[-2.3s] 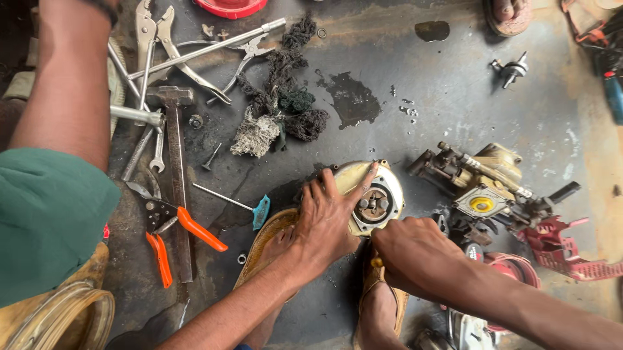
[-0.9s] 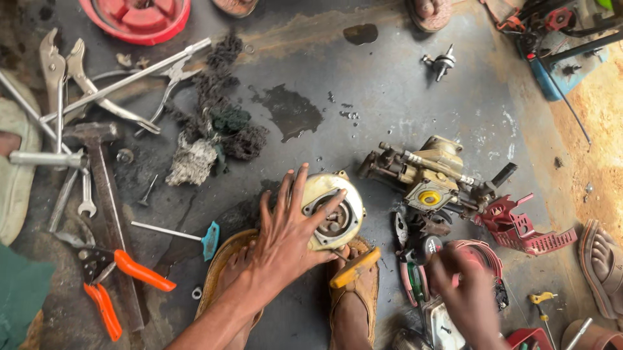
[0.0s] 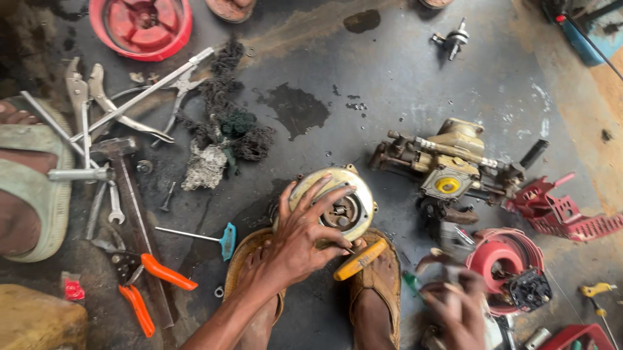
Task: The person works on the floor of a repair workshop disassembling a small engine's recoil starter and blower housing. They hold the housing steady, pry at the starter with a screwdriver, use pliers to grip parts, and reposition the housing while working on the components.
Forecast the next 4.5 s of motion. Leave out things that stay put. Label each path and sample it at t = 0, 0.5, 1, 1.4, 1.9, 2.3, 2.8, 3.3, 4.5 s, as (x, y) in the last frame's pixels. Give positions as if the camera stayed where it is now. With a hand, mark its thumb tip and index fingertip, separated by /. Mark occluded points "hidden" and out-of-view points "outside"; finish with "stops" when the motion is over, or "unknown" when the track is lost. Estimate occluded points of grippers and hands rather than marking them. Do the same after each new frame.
small engine with cream blower housing: (333, 204) (335, 203) (339, 203) (341, 203) (343, 201) (344, 200) (345, 201) (347, 201) (302, 197)
yellow T-handle wrench: (359, 261) (361, 257) (362, 263) (362, 265) (366, 265) (368, 261) (372, 262) (397, 252) (367, 239)
pink-handled combination pliers: (450, 267) (458, 253) (444, 316) (398, 287) (439, 330) (435, 254) (419, 244) stops
left hand: (347, 253)/(345, 251) (346, 252)/(350, 249) (350, 252)/(348, 249) (347, 251)/(348, 252) (351, 248)/(353, 247) (351, 252)/(357, 249) (351, 245)/(340, 171) (361, 249)/(336, 174) (326, 240)/(336, 188)
right hand: (427, 292)/(448, 268) (453, 301)/(456, 300) (431, 301)/(442, 276) (419, 315)/(422, 281) (437, 318)/(433, 288) (429, 274)/(443, 259) (399, 270)/(418, 233) (380, 256)/(395, 209) (366, 230)/(360, 240)

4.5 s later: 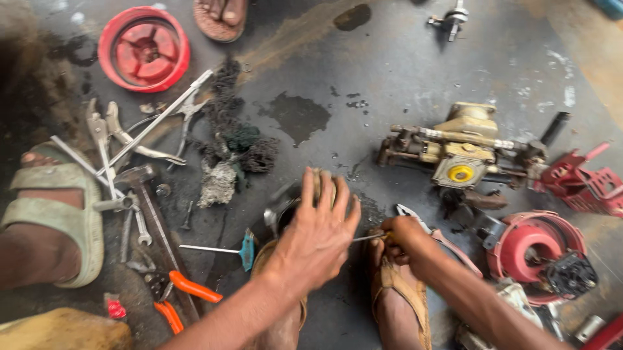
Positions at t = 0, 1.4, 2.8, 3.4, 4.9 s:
yellow T-handle wrench: (386, 236) (388, 250) (397, 228) (395, 244) (391, 257)
left hand: (341, 242)/(344, 189) (340, 207)/(338, 201) (330, 194)/(326, 190) (330, 208)/(327, 202) (356, 273)/(362, 263)
right hand: (385, 227)/(379, 237) (385, 240)/(389, 247) (384, 225)/(394, 207) (393, 272)/(389, 227) (401, 272)/(392, 258)

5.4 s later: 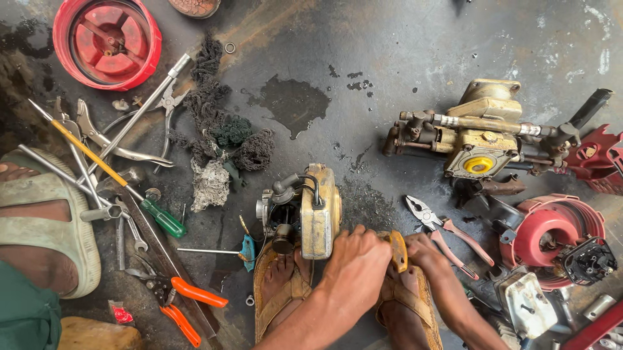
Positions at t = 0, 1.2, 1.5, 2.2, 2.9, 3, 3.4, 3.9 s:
left hand: (366, 265)/(373, 261) (373, 263)/(382, 250) (363, 266)/(371, 253) (360, 264)/(370, 245) (377, 267)/(377, 266) (379, 268)/(376, 264) (372, 265)/(374, 249) (376, 265)/(377, 265)
right hand: (411, 255)/(397, 252) (434, 246)/(402, 251) (434, 261)/(404, 271) (411, 254)/(404, 264) (428, 249)/(422, 235) (425, 243)/(409, 237) (411, 259)/(409, 237) (428, 250)/(422, 245)

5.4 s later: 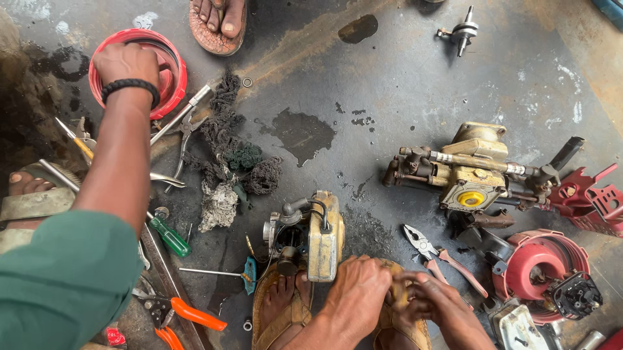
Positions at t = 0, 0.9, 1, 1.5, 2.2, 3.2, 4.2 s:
yellow T-handle wrench: (397, 290) (403, 286) (403, 288) (398, 286) (403, 282) (413, 279) (433, 286)
left hand: (365, 280)/(374, 284) (374, 293)/(378, 283) (374, 295)/(382, 277) (363, 297)/(370, 288) (374, 293)/(385, 274) (340, 274)/(346, 270) (393, 304)/(388, 296)
right hand: (417, 281)/(399, 279) (421, 276)/(404, 292) (421, 275)/(404, 283) (417, 293)/(414, 296) (423, 275)/(409, 270) (412, 291)/(410, 266) (409, 283)/(411, 272)

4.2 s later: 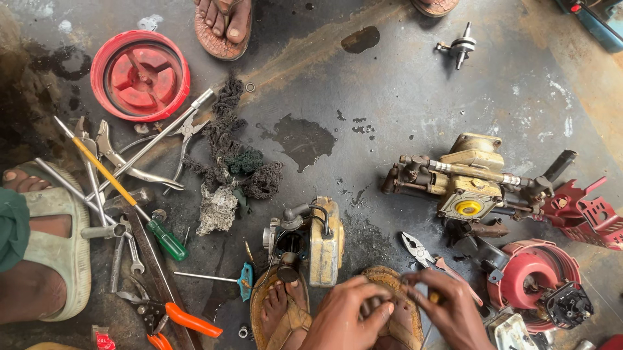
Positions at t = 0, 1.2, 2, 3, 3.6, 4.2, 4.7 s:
small engine with cream blower housing: (311, 241) (294, 280) (321, 255) (348, 294) (340, 298) (329, 306) (329, 306)
yellow T-handle wrench: (428, 295) (396, 268) (418, 270) (389, 302) (375, 302) (411, 279) (274, 288)
left hand: (390, 312)/(385, 304) (307, 320)/(271, 255) (342, 280)/(304, 249) (335, 315)/(308, 277) (321, 313)/(297, 280) (285, 314)/(290, 310) (281, 289)/(287, 275)
right hand: (405, 291)/(406, 280) (375, 274)/(377, 255) (396, 270)/(408, 244) (367, 306)/(386, 277) (360, 304)/(377, 273) (389, 285)/(405, 237) (357, 301)/(359, 240)

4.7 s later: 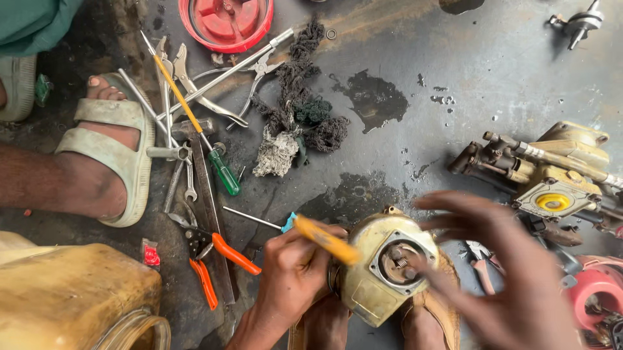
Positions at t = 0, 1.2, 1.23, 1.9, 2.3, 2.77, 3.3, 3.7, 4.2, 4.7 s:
small engine with cream blower housing: (386, 268) (386, 268) (386, 268) (386, 268) (386, 268) (386, 268) (386, 268) (386, 268) (396, 254) (385, 221)
yellow T-handle wrench: (326, 239) (338, 262) (340, 263) (335, 257) (347, 258) (356, 267) (351, 269) (351, 271) (344, 273) (473, 264)
pink-handled combination pliers: (481, 262) (485, 258) (488, 257) (382, 278) (427, 335) (373, 320) (404, 289) (476, 245) (469, 234) (469, 234)
left hand: (332, 243)/(342, 229) (340, 258)/(347, 238) (342, 260)/(348, 239) (339, 255)/(343, 240) (346, 258)/(348, 238) (343, 266)/(351, 243) (339, 266)/(352, 245) (345, 255)/(346, 239) (383, 281)/(346, 225) (401, 255)/(367, 219)
right hand: (418, 268)/(435, 206) (482, 287)/(505, 253) (485, 286)/(506, 256) (399, 308)/(425, 284) (413, 299)/(424, 283) (405, 303)/(428, 276) (403, 304)/(431, 288) (466, 273)/(487, 250) (351, 315)/(337, 278) (459, 264)/(462, 230)

